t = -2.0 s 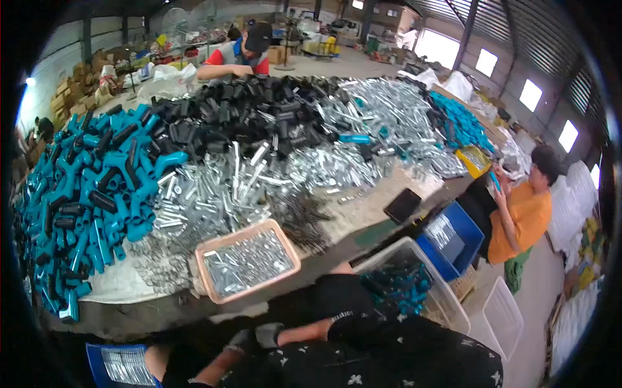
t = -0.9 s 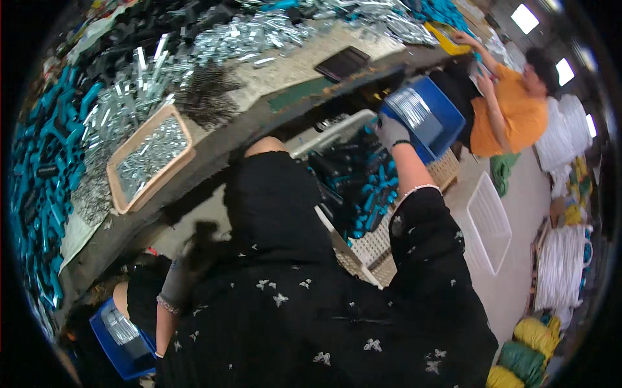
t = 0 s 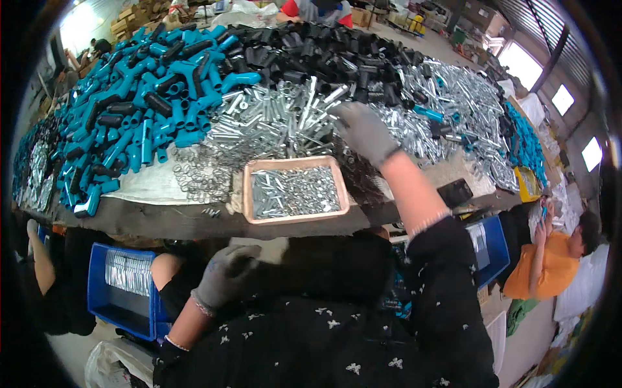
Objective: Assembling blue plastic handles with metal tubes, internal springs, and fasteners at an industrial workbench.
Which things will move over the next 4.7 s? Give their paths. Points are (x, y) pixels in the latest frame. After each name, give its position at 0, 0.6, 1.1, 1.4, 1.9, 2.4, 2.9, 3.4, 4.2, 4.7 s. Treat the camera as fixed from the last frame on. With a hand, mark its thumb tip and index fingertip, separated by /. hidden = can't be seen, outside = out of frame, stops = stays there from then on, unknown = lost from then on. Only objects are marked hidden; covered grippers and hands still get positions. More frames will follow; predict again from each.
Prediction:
thin metal plunger rod: hidden hidden (328, 222) (269, 286) (221, 288) (218, 295) (236, 294) hidden hidden hidden
short slotted metal sleeve: hidden hidden (226, 200) (241, 292) (234, 279) (236, 267) (250, 267) (230, 281) (152, 267) (127, 260)
small coil spring: hidden hidden hidden hidden hidden (287, 139) (323, 104) (251, 262) hidden hidden
long metal barrel tube: hidden hidden hidden hidden hidden hidden hidden hidden (142, 275) (129, 271)
left hand: (253, 267)/(253, 253) (212, 141)/(212, 129) (225, 217)/(231, 192) (240, 302)/(250, 282) (230, 292)/(224, 285) (210, 290)/(228, 277) (236, 280)/(240, 280) (223, 295)/(225, 283) (144, 276)/(144, 277) (138, 273)/(138, 272)
right hand: (340, 129)/(337, 118) (385, 139)/(392, 126) (344, 228)/(342, 219) (261, 291)/(260, 279) (298, 159)/(305, 147) (292, 139)/(292, 124) (327, 107)/(326, 101) (259, 266)/(250, 259) (272, 263)/(266, 253) (274, 268)/(268, 262)

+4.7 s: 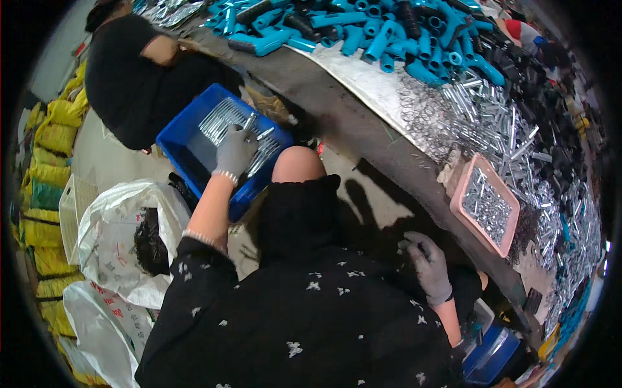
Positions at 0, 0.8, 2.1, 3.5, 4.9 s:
thin metal plunger rod: hidden (425, 251) (432, 261) (421, 260) (352, 206)
short slotted metal sleeve: (250, 122) (424, 222) (406, 259) (406, 259) (338, 213)
long metal barrel tube: (243, 134) (396, 233) (387, 255) (389, 257) (308, 227)
left hand: (252, 143)/(252, 141) (401, 240)/(409, 228) (393, 259)/(390, 249) (393, 259)/(388, 251) (316, 217)/(315, 219)
right hand: (412, 246)/(408, 236) (427, 256)/(430, 246) (423, 263)/(429, 260) (429, 256)/(423, 256) (442, 73)/(443, 68)

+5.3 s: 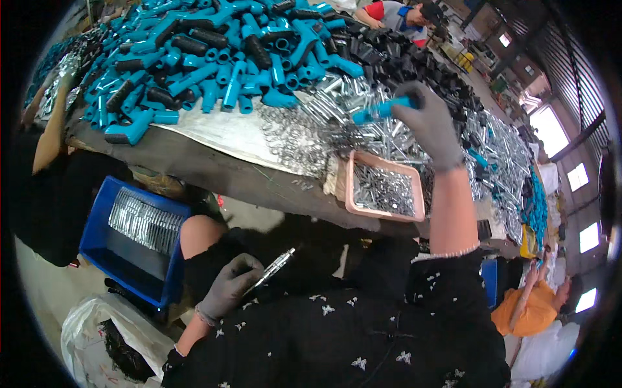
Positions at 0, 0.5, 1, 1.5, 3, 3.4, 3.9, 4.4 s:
thin metal plunger rod: (291, 252) (327, 237) hidden hidden hidden hidden hidden hidden
short slotted metal sleeve: (279, 262) (313, 248) (327, 275) hidden hidden hidden hidden hidden
long metal barrel tube: (257, 282) (284, 277) (295, 294) (300, 294) (290, 296) (292, 295) (294, 295) (323, 285)
blue plastic slotted sleeve: (382, 110) (389, 205) (366, 256) (342, 280) (320, 260) (318, 268) (319, 249) (347, 236)
left hand: (260, 272)/(261, 271) (289, 260)/(292, 259) (307, 280)/(305, 276) (314, 277)/(317, 267) (317, 274)/(318, 264) (318, 285)/(320, 268) (313, 269)/(312, 245) (348, 249)/(345, 233)
right hand: (397, 109)/(401, 97) (409, 215)/(410, 195) (380, 244)/(371, 241) (352, 276)/(349, 271) (332, 257)/(335, 251) (327, 276)/(328, 267) (406, 198)/(409, 188) (405, 198)/(404, 191)

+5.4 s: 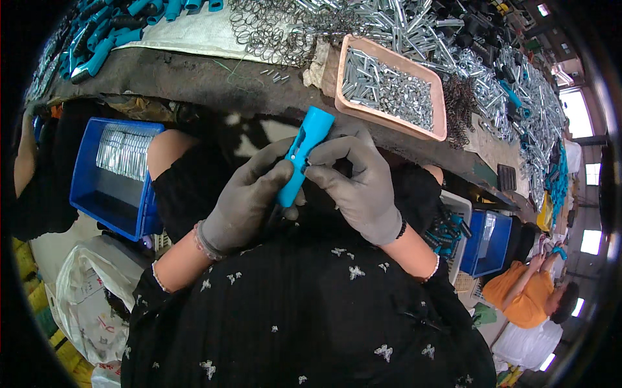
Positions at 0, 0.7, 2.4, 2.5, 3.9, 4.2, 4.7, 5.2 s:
blue plastic slotted sleeve: (303, 155) (292, 159) (252, 94) (251, 93) (303, 207) (321, 192) (298, 183) (282, 189)
small metal pin: (304, 168) (283, 161) hidden hidden hidden hidden hidden hidden
black grip sleeve: hidden hidden hidden hidden hidden hidden (314, 157) (310, 181)
dark coil spring: hidden hidden hidden hidden hidden hidden (459, 137) (347, 180)
left hand: (288, 162)/(303, 147) (286, 159)/(299, 156) (224, 99)/(271, 98) (229, 93)/(271, 93) (314, 192)/(321, 195) (334, 167)/(333, 166) (315, 174)/(317, 166) (310, 212)/(315, 170)
right hand: (312, 175)/(316, 161) (409, 97)/(416, 89) (257, 198)/(266, 200) (251, 199)/(263, 202) (335, 199)/(332, 166) (344, 174)/(351, 134) (459, 140)/(467, 135) (369, 191)/(362, 176)

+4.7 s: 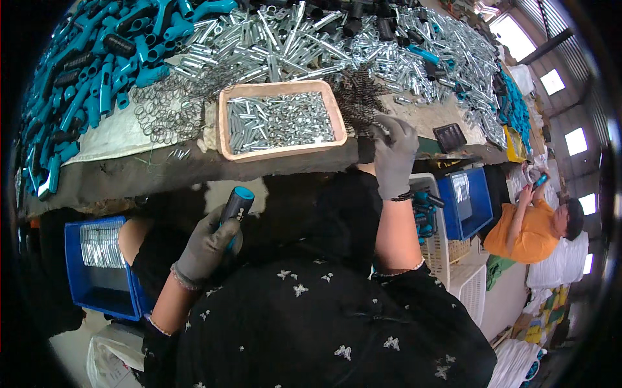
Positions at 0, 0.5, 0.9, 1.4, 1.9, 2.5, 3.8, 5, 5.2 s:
blue plastic slotted sleeve: (231, 233) (220, 242) (172, 254) (144, 270) (144, 272) (196, 266) (224, 276) (208, 256) (211, 274)
black grip sleeve: (237, 207) (239, 228) (178, 234) (142, 250) (141, 251) (213, 248) (246, 260) (231, 240) (232, 264)
dark coil spring: (374, 126) (259, 219) (175, 212) (137, 220) (134, 220) (236, 233) hidden hidden hidden
blue and black pistol-grip handle: (153, 75) (153, 75) (153, 75) (161, 57) (170, 39) (244, 171) (329, 229) (292, 186) (302, 216)
left hand: (238, 222)/(246, 211) (245, 255)/(242, 217) (191, 253)/(170, 222) (145, 266)/(143, 244) (148, 267)/(150, 246) (226, 271)/(209, 233) (254, 279)/(236, 242) (238, 269)/(225, 236) (240, 289)/(234, 247)
right hand: (376, 129)/(382, 120) (282, 221)/(268, 212) (172, 210)/(169, 202) (153, 71)/(157, 52) (181, 45)/(174, 19) (234, 210)/(240, 161) (312, 207)/(322, 203) (296, 214)/(296, 161) (325, 195)/(325, 111)

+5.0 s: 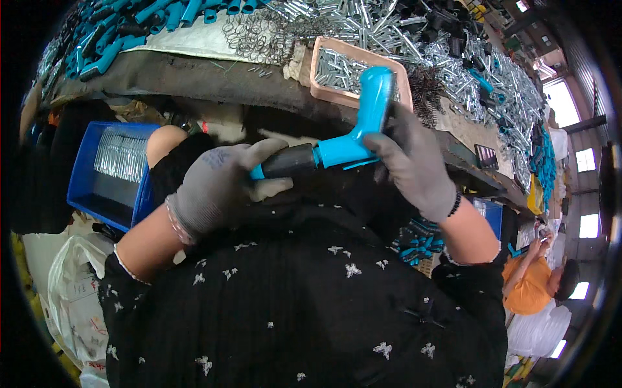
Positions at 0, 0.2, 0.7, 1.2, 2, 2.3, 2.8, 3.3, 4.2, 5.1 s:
long metal barrel tube: hidden hidden hidden hidden hidden (238, 166) (264, 157) (292, 170) (283, 169) (278, 165)
blue plastic slotted sleeve: (258, 172) (256, 188) (254, 170) (254, 168) (219, 152) (205, 145) (216, 161) (247, 169) (238, 168) (232, 156)
black grip sleeve: (290, 162) (283, 184) (273, 161) (272, 161) (166, 152) (174, 128) (173, 164) (203, 171) (198, 168) (191, 150)
blue and black pistol-grip handle: (367, 131) (365, 162) (335, 145) (331, 146) (127, 67) (149, 98) (128, 154) (144, 162) (150, 152) (146, 128)
small metal nozzle tip: hidden hidden hidden hidden hidden hidden (297, 157) (327, 172) (323, 170) (308, 173)
left hand: (285, 192)/(282, 158) (282, 212)/(290, 169) (287, 193)/(293, 161) (274, 183)/(280, 160) (199, 164)/(201, 156) (180, 126)/(222, 117) (207, 153)/(228, 136) (260, 174)/(273, 158) (248, 171)/(260, 154) (242, 160)/(257, 148)
right hand: (367, 153)/(376, 112) (415, 130)/(428, 71) (369, 153)/(345, 114) (378, 204)/(348, 170) (460, 102)/(464, 98) (461, 106)/(464, 104) (295, 171)/(297, 148) (320, 174)/(322, 162) (320, 160)/(322, 171) (297, 179)/(309, 171)

